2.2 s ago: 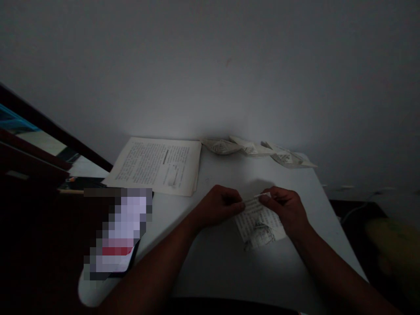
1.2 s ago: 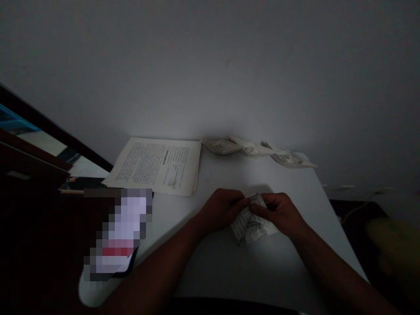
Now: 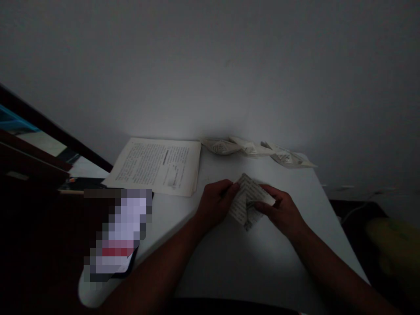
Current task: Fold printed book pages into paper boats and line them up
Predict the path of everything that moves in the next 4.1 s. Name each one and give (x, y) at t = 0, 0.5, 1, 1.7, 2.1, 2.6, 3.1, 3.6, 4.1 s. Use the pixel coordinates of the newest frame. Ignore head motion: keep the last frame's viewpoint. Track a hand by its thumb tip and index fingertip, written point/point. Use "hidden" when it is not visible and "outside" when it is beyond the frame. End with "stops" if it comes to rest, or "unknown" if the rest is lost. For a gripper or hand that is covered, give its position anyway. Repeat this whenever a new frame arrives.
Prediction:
partly folded printed book page: (250, 200) (259, 199) (255, 198) (247, 190) (240, 185) (237, 182) (243, 178) (247, 187) (255, 193)
left hand: (239, 186)/(232, 201) (247, 192)/(237, 206) (243, 189)/(233, 204) (234, 180)/(229, 196) (228, 175)/(224, 191) (225, 173)/(225, 186) (233, 181)/(223, 167) (232, 187)/(230, 182) (240, 198)/(239, 186)
right hand: (252, 204)/(247, 189) (250, 203)/(247, 199) (249, 205)/(245, 199) (250, 205)/(252, 214) (249, 204)/(252, 215) (254, 198)/(252, 200) (266, 189)/(265, 185) (266, 193)/(265, 188) (269, 197)/(270, 191)

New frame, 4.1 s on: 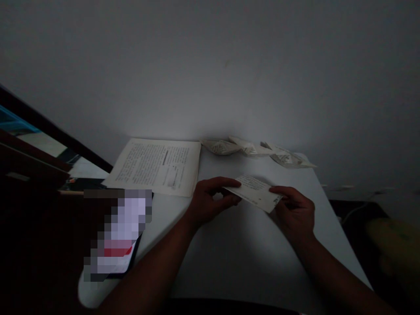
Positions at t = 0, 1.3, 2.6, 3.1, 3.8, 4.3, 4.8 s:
partly folded printed book page: (255, 193) (254, 184) (247, 193) (248, 195) (252, 200) (253, 202) (255, 206)
left hand: (240, 199)/(239, 186) (237, 187)/(232, 197) (241, 187)/(233, 197) (241, 188)/(240, 191) (245, 191)/(241, 201) (246, 193)/(239, 204) (248, 198)/(243, 210)
right hand: (269, 198)/(269, 192) (273, 194)/(275, 201) (254, 201)/(256, 208) (252, 204)/(256, 214) (256, 203)/(260, 214) (257, 201)/(258, 212) (262, 200)/(262, 214)

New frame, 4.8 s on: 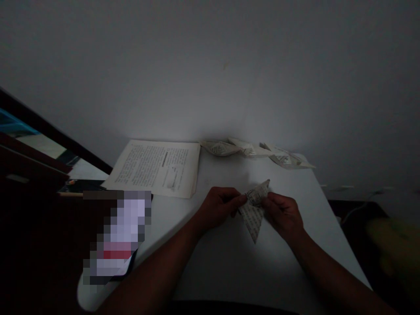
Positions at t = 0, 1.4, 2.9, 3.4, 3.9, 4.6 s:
partly folded printed book page: (255, 207) (250, 200) (243, 187) (240, 184) (249, 192) (253, 199)
left hand: (247, 199)/(243, 211) (243, 193)/(240, 205) (232, 181)/(231, 196) (229, 178)/(228, 192) (240, 185)/(238, 198) (244, 192)/(241, 204)
right hand: (261, 201)/(262, 215) (261, 201)/(263, 219) (247, 210)/(250, 222) (247, 211)/(250, 220) (264, 202)/(252, 206) (256, 200)/(261, 198)

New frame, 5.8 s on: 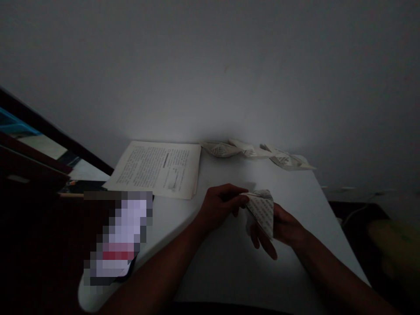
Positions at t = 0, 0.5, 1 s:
right hand: (266, 226)/(241, 208) (276, 226)/(242, 212) (274, 231)/(244, 215)

